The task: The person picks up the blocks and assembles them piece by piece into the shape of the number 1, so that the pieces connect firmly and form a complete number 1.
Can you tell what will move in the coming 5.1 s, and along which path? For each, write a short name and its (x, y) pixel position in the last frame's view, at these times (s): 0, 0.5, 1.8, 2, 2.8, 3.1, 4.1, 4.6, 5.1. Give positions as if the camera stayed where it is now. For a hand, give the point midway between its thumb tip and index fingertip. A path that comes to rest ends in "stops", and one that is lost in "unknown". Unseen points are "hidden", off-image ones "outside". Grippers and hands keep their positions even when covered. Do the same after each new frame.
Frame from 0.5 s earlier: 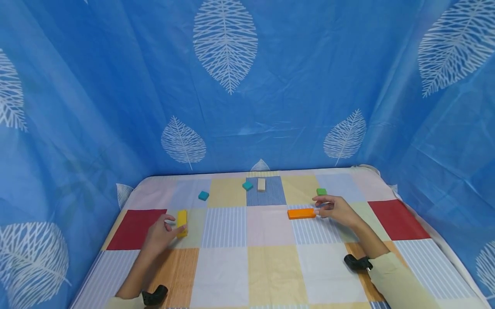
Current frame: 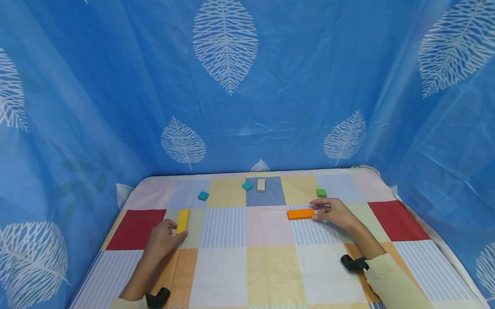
long yellow block: (183, 221) (186, 222) (204, 226) (210, 227) (245, 235) (258, 238) (276, 237) (284, 236) (287, 236)
left hand: (181, 234) (180, 236) (197, 234) (203, 234) (238, 241) (250, 244) (270, 241) (277, 239) (281, 239)
right hand: (314, 211) (313, 212) (318, 212) (318, 212) (319, 214) (317, 215) (309, 218) stops

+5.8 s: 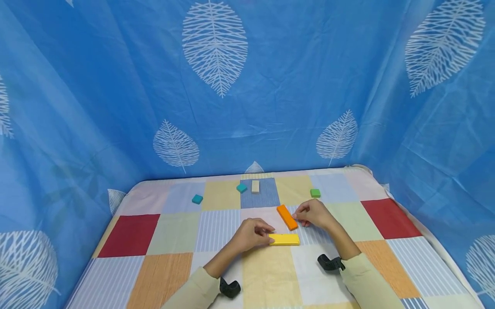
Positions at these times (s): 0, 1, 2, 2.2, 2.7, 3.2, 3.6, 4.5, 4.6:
long orange block: (287, 217) (284, 217) (281, 220) (282, 220) (281, 221) stops
right hand: (296, 217) (287, 210) (285, 212) (285, 213) (285, 213) (284, 215) stops

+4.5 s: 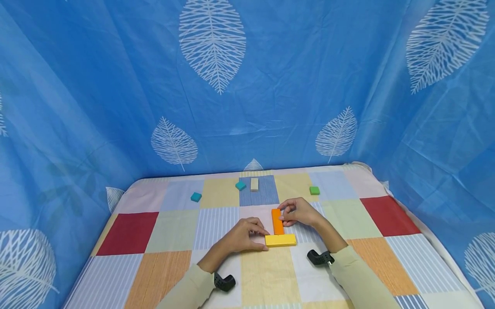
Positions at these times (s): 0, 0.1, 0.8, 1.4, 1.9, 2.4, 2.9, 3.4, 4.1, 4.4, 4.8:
right hand: (281, 214) (281, 214) (280, 214) (281, 202) (271, 194) (263, 187) (259, 183) (255, 182) (255, 185) stops

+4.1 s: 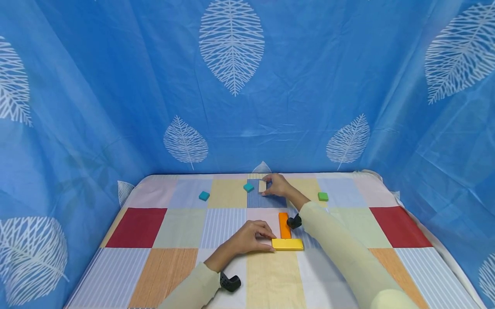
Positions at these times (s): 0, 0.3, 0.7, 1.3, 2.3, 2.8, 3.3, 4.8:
short beige block: (262, 186) (263, 186) (266, 188) (271, 189) (276, 196) (281, 199) (284, 201) (283, 204)
right hand: (264, 187) (265, 188) (268, 189) (272, 191) (278, 197) (283, 200) (285, 203) (287, 200)

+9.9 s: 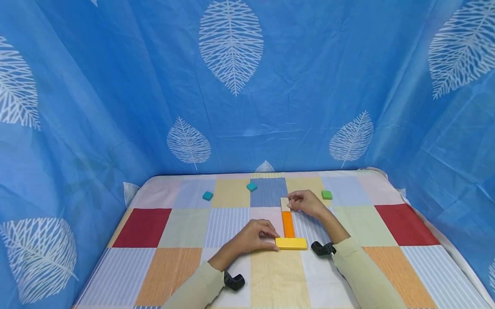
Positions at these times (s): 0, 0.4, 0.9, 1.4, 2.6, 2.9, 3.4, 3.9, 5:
right hand: (289, 202) (289, 202) (289, 202) (293, 198) (325, 190) (332, 187) (334, 187) (332, 192) (329, 193)

